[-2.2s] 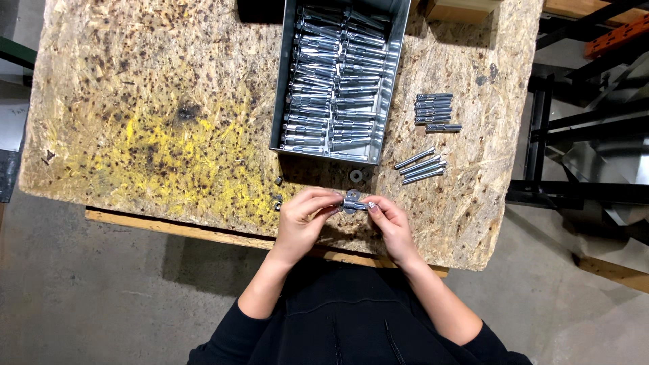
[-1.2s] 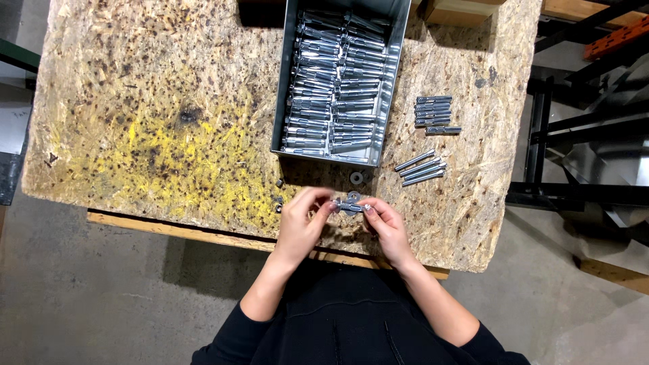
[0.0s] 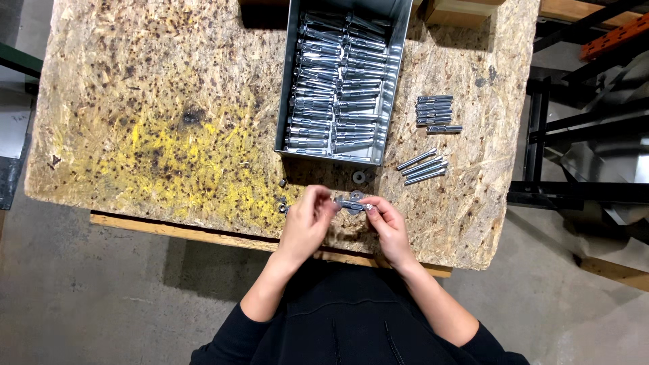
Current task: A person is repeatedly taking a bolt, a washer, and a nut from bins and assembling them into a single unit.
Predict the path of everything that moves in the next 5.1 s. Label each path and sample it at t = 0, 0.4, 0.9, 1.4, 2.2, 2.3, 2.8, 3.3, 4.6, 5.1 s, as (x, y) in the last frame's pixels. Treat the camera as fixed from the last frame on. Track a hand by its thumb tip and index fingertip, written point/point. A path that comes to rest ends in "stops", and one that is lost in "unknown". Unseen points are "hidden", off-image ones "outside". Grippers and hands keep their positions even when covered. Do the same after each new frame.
steel bolt with sleeve: (353, 205) (348, 209) (343, 105) hidden hidden hidden hidden hidden hidden hidden
steel bolt: (425, 177) (425, 177) (425, 177) (425, 177) (425, 177) (425, 177) (425, 177) (425, 177) (473, 205) (406, 219)
slotted steel sleeve: (444, 130) (444, 130) (444, 130) (444, 130) (444, 130) (444, 130) (444, 130) (444, 130) (440, 198) (398, 220)
left hand: (334, 203)/(333, 200) (335, 203)/(332, 206) (304, 158)/(305, 162) (278, 182)/(282, 188) (302, 173)/(308, 171) (320, 145)/(324, 140) (332, 107)/(330, 108) (427, 145)/(429, 139) (429, 204)/(423, 198) (396, 227)/(391, 220)
right hand: (370, 206)/(360, 200) (361, 211)/(349, 210) (352, 116)/(327, 96) (360, 100)/(345, 102) (418, 119)/(412, 109) (446, 143)/(441, 136) (462, 217)/(460, 210) (440, 187)/(441, 178) (485, 212)/(482, 204) (415, 222)/(404, 209)

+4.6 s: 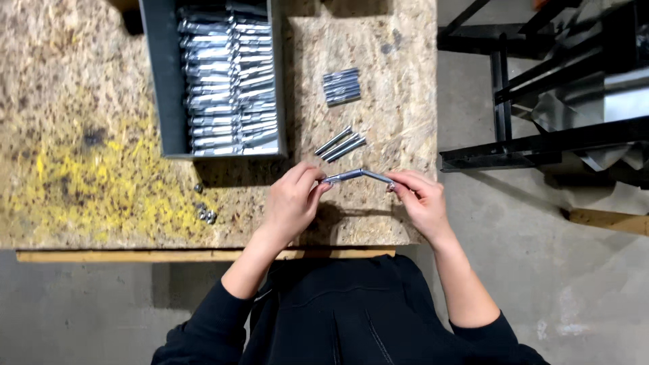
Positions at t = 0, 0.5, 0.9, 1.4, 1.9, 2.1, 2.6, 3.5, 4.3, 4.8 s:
steel bolt: (378, 177) (315, 204) (313, 207) (308, 205) (271, 210) (254, 212) (250, 209) (253, 203) (257, 214) (265, 216)
slotted steel sleeve: (344, 176) (309, 207) (310, 208) (304, 205) (267, 210) (250, 212) (247, 210) (250, 203) (254, 215) (262, 217)
steel hex nut: (198, 188) (198, 188) (198, 188) (198, 188) (198, 188) (198, 188) (198, 188) (216, 203) (245, 216) (253, 216)
flat steel washer: (278, 204) (278, 204) (278, 204) (277, 203) (248, 214) (230, 219) (238, 212) (239, 205) (243, 219) (251, 219)
left hand: (330, 185)/(324, 180) (306, 214)/(301, 208) (278, 211)/(260, 198) (278, 201)/(272, 200) (247, 219)/(243, 219) (230, 222)/(226, 223) (193, 200)/(182, 194) (219, 204)/(219, 198) (236, 214)/(247, 215) (245, 212)/(253, 210)
right hand: (391, 183)/(386, 174) (325, 206)/(312, 194) (327, 203)/(317, 200) (323, 203)/(313, 198) (285, 206)/(274, 202) (270, 209)/(259, 206) (266, 205)/(253, 202) (269, 200)/(257, 195) (274, 210)/(265, 206) (281, 212)/(272, 207)

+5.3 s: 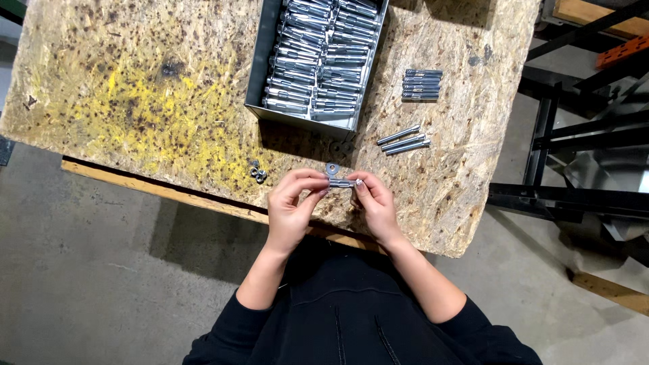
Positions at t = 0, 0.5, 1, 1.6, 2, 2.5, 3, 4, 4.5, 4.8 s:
steel bolt: (343, 184) (348, 181) (349, 180) (329, 163) (301, 152) (281, 136) hidden hidden hidden hidden
slotted steel sleeve: (341, 184) (346, 181) (347, 180) (327, 163) (299, 152) (279, 135) hidden hidden hidden hidden
steel hex nut: (321, 183) (325, 181) (328, 178) (307, 161) (280, 147) (262, 132) hidden hidden hidden hidden
flat steel washer: (326, 184) (332, 181) (333, 179) (313, 162) (284, 148) (264, 132) hidden hidden hidden hidden
left hand: (330, 188)/(330, 180) (330, 185)/(335, 175) (330, 180)/(330, 169) (304, 169)/(311, 148) (277, 140)/(277, 134) (259, 128)/(260, 136) (241, 69)/(248, 74) (196, 75)/(206, 86) (242, 121)/(248, 128) (311, 153)/(315, 157)
right hand: (360, 181)/(348, 177) (364, 179)/(353, 175) (366, 179)/(355, 175) (345, 162)/(334, 157) (317, 155)/(307, 148) (296, 137)/(286, 133) (321, 62)/(289, 33) (336, 51)/(326, 53) (381, 84)/(378, 73) (433, 149)/(434, 142)

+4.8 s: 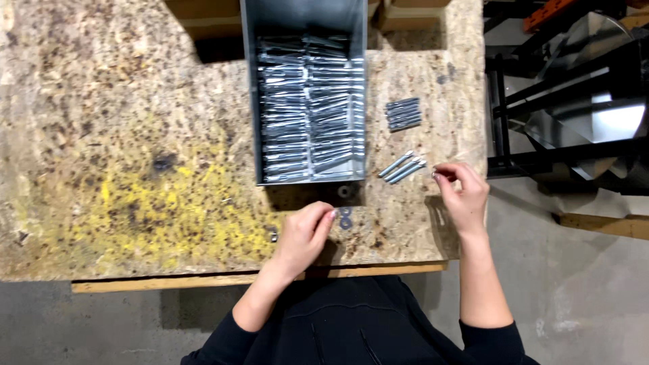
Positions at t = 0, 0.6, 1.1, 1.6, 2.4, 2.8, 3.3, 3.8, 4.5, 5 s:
steel bolt: (408, 173) (415, 177) (457, 175) (457, 184) (374, 221) (384, 223) (352, 228) (329, 224) (322, 224) (312, 233)
slotted steel sleeve: (406, 126) (406, 126) (409, 134) (428, 182) (370, 221) (382, 222) (350, 228) (327, 224) (321, 225) (310, 233)
steel hex nut: (271, 229) (271, 229) (271, 229) (271, 229) (271, 229) (271, 229) (271, 229) (271, 229) (265, 220) (293, 238)
flat steel washer: (346, 223) (346, 223) (346, 223) (346, 223) (346, 223) (346, 222) (327, 220) (319, 223) (312, 224) (299, 236)
left hand: (333, 214)/(337, 215) (410, 148)/(411, 138) (398, 145)/(391, 141) (412, 192)/(407, 185) (347, 232)/(335, 215) (348, 228)/(340, 220) (321, 225)/(323, 211) (304, 242)/(300, 220) (270, 221)/(267, 216) (294, 237)/(294, 234)
right hand: (435, 173)/(435, 168) (412, 179)/(416, 170) (461, 181)/(458, 177) (467, 189)/(462, 182) (388, 222)/(377, 216) (397, 224)/(387, 220) (366, 230)/(356, 225) (344, 225)/(333, 221) (336, 226)/(327, 222) (326, 231)/(316, 227)

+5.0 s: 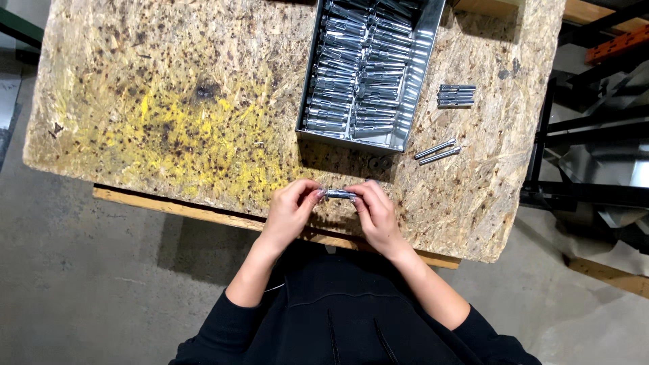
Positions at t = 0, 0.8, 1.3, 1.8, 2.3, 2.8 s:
steel bolt: (341, 194) (329, 187) (332, 176) (332, 162) (335, 172) (335, 180)
slotted steel sleeve: (339, 194) (327, 187) (331, 176) (331, 161) (332, 172) (333, 179)
steel hex nut: (321, 194) (311, 184) (315, 169) (316, 157) (319, 166) (318, 173)
flat steel washer: (327, 194) (315, 185) (320, 171) (320, 156) (322, 168) (321, 176)
left hand: (321, 193)/(322, 191) (307, 177)/(310, 168) (315, 173)/(319, 154) (311, 157)/(316, 161) (316, 162)/(316, 166) (318, 171)/(313, 180)
right hand: (355, 196)/(345, 189) (343, 189)/(332, 183) (348, 180)/(337, 172) (346, 164)/(334, 157) (347, 174)/(334, 167) (348, 182)/(336, 176)

